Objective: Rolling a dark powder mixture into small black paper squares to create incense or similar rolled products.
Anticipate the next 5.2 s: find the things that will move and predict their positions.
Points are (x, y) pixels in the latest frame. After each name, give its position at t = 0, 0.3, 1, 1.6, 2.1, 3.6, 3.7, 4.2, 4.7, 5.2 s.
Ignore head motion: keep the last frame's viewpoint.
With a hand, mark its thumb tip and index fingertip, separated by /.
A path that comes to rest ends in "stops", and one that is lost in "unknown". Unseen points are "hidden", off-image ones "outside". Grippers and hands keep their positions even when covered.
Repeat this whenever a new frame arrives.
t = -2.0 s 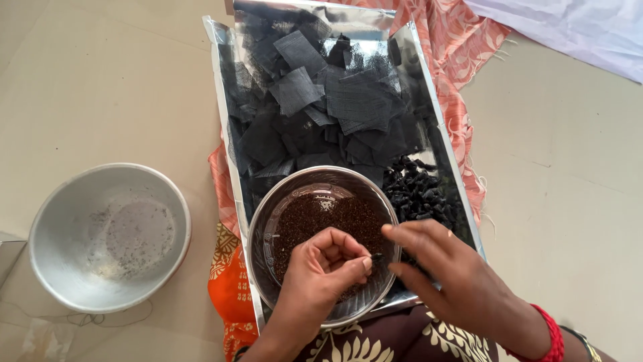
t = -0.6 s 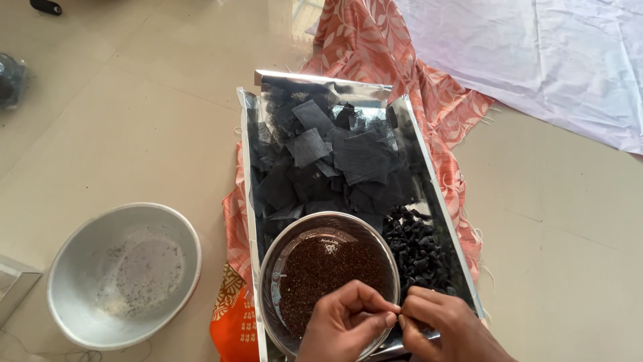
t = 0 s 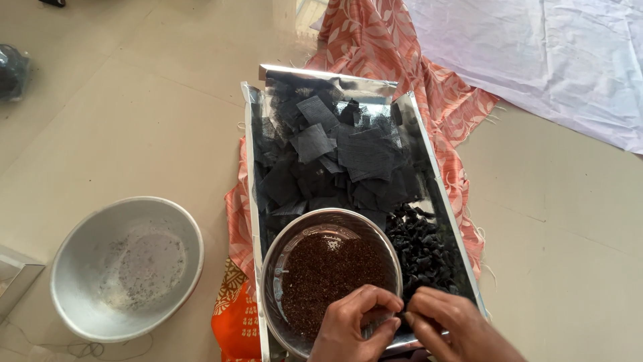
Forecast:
black paper square: hidden hidden (390, 223) (340, 266) (342, 276) (342, 276) (345, 276) (354, 285) (357, 286) (360, 292)
left hand: (395, 321)/(395, 311) (360, 292)/(363, 290) (357, 282)/(361, 268) (328, 268)/(334, 262) (334, 276)/(342, 263) (333, 274)/(343, 262) (335, 274)/(347, 264) (347, 283)/(358, 272) (354, 289)/(367, 282) (358, 291)/(372, 283)
right hand: (412, 320)/(418, 322) (425, 256)/(420, 240) (409, 231)/(401, 224) (364, 302)/(356, 286) (373, 309)/(366, 297) (372, 309)/(368, 303) (371, 312)/(369, 301) (381, 290)/(379, 274) (380, 295)/(374, 285) (379, 293)/(373, 282)

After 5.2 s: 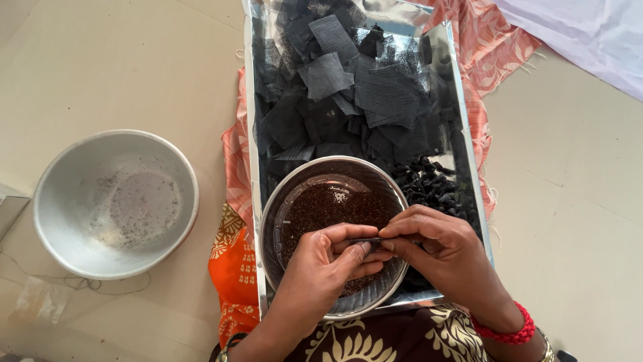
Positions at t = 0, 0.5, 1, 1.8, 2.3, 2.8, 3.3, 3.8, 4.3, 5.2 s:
black paper square: (369, 243) (374, 237) (381, 236) (387, 233) (389, 238) (393, 245) (386, 244) (386, 243) (391, 247) (374, 255)
left hand: (366, 242)/(382, 234) (366, 235)/(377, 228) (373, 245)/(376, 240) (381, 245)/(381, 227) (378, 239)/(373, 226) (382, 242)/(386, 236) (376, 241)/(385, 235) (378, 244)/(384, 234) (381, 249)/(388, 244) (370, 252)/(375, 249)
right hand: (390, 245)/(384, 234) (394, 243)/(390, 234) (398, 244)/(391, 234) (398, 237)/(393, 224) (397, 241)/(388, 231) (398, 247)/(387, 239) (392, 248)/(391, 240) (395, 252)/(389, 242) (399, 255)/(395, 244) (402, 281)/(378, 231)

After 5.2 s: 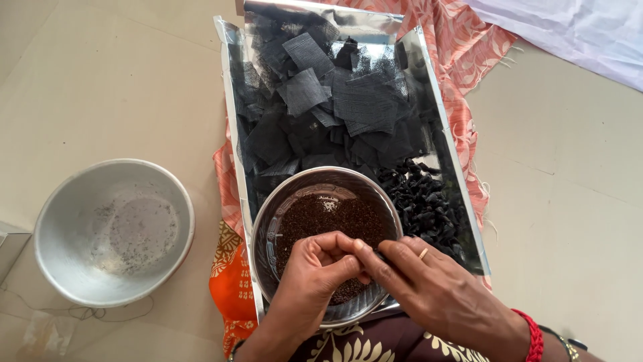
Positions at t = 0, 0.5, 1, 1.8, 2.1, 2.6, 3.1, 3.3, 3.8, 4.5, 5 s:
black paper square: (364, 261) (380, 263) (376, 255) (392, 260) (386, 254) (382, 266) (391, 256) (387, 254) (398, 259) hidden hidden
left hand: (360, 259)/(365, 255) (374, 273)/(377, 266) (368, 259)/(366, 255) (389, 276)/(387, 268) (377, 263)/(377, 259) (375, 269)/(377, 265) (383, 264)/(388, 249) (374, 249)/(386, 252) (391, 269)/(396, 263) (366, 242)/(374, 239) (360, 240)/(370, 236)
right hand: (393, 285)/(364, 237) (395, 277)/(392, 267) (387, 262)/(381, 251) (395, 255)/(411, 278) (400, 249)/(396, 272) (399, 285)/(393, 266) (395, 262)/(403, 277) (398, 266)/(404, 266) (408, 255)/(407, 274) (344, 121)/(348, 104) (334, 122)/(341, 92)

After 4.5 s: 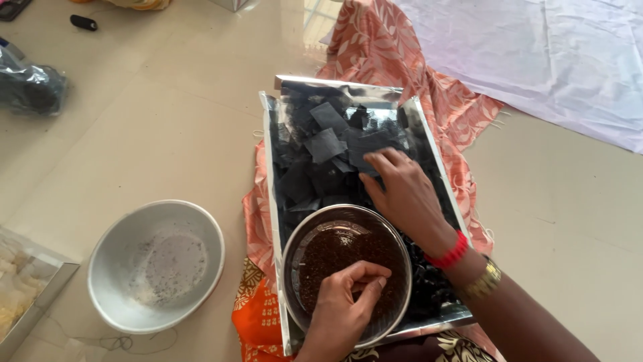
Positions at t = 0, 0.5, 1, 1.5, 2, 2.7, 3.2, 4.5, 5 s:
black paper square: hidden (357, 160) (372, 160) (352, 260) (348, 263) (365, 278) (365, 276) (371, 271) (375, 271)
left hand: (383, 280)/(389, 279) (377, 278)/(386, 275) (361, 261)/(373, 256) (345, 250)/(355, 248) (340, 255)/(351, 249) (362, 270)/(374, 261) (358, 268)/(371, 260) (363, 267)/(378, 263) (363, 270)/(377, 266)
right hand: (363, 175)/(366, 161) (353, 176)/(360, 151) (385, 161)/(383, 155) (391, 266)/(380, 248) (380, 301)/(372, 291) (384, 277)/(375, 266) (389, 286)/(383, 275) (386, 283)/(378, 267) (392, 274)/(390, 266)

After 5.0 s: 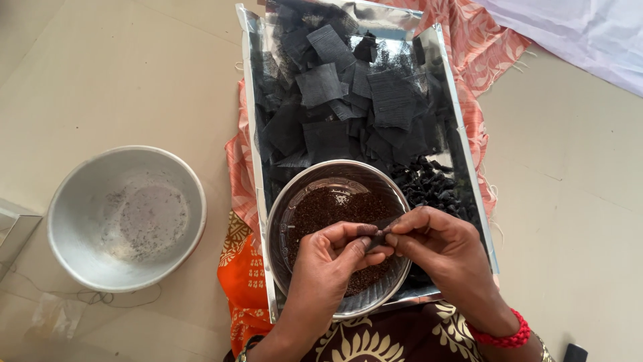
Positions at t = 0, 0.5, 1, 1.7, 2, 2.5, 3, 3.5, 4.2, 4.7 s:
black paper square: (379, 237) (383, 233) (406, 235) (411, 235) (416, 237) (420, 236) (420, 248) (415, 251) (426, 252) (414, 246)
left hand: (365, 237)/(381, 233) (385, 245)/(388, 226) (407, 241)/(404, 227) (407, 237)/(402, 224) (410, 242)/(409, 219) (417, 248)/(418, 222) (416, 253)/(416, 237) (407, 249)/(403, 236) (421, 260)/(426, 251) (411, 251)/(408, 234)
right hand: (398, 240)/(395, 232) (405, 238)/(397, 230) (412, 249)/(408, 230) (420, 243)/(414, 229) (425, 246)/(411, 232) (432, 239)/(425, 238) (428, 248)/(415, 246) (424, 259)/(422, 249) (432, 250)/(423, 249) (444, 278)/(420, 237)

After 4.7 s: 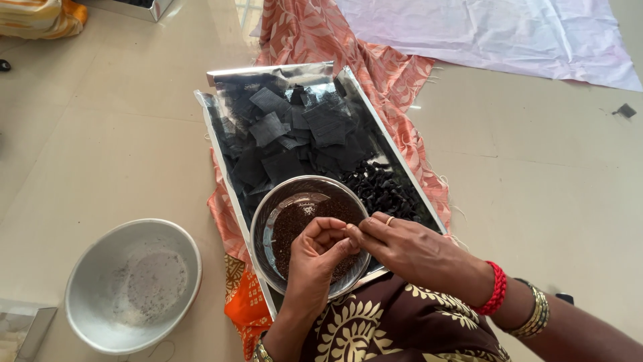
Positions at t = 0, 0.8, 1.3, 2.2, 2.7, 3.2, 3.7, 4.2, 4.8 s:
black paper square: (351, 233) (356, 235) (356, 242) (353, 244) (360, 245) (351, 253) (375, 255) hidden hidden
left hand: (350, 238)/(346, 226) (353, 242)/(348, 234) (350, 244)/(345, 239) (349, 246)/(341, 237) (360, 253)/(354, 248) (350, 256)/(346, 245) (371, 264)/(368, 257) (322, 242)/(324, 233) (298, 224)/(296, 215)
right hand: (379, 251)/(350, 224) (362, 231)/(366, 238) (375, 251)/(367, 242) (375, 261)/(354, 235) (364, 242)/(378, 263) (375, 272)/(354, 243) (380, 254)/(391, 270) (360, 199)/(367, 193) (314, 176)/(309, 171)

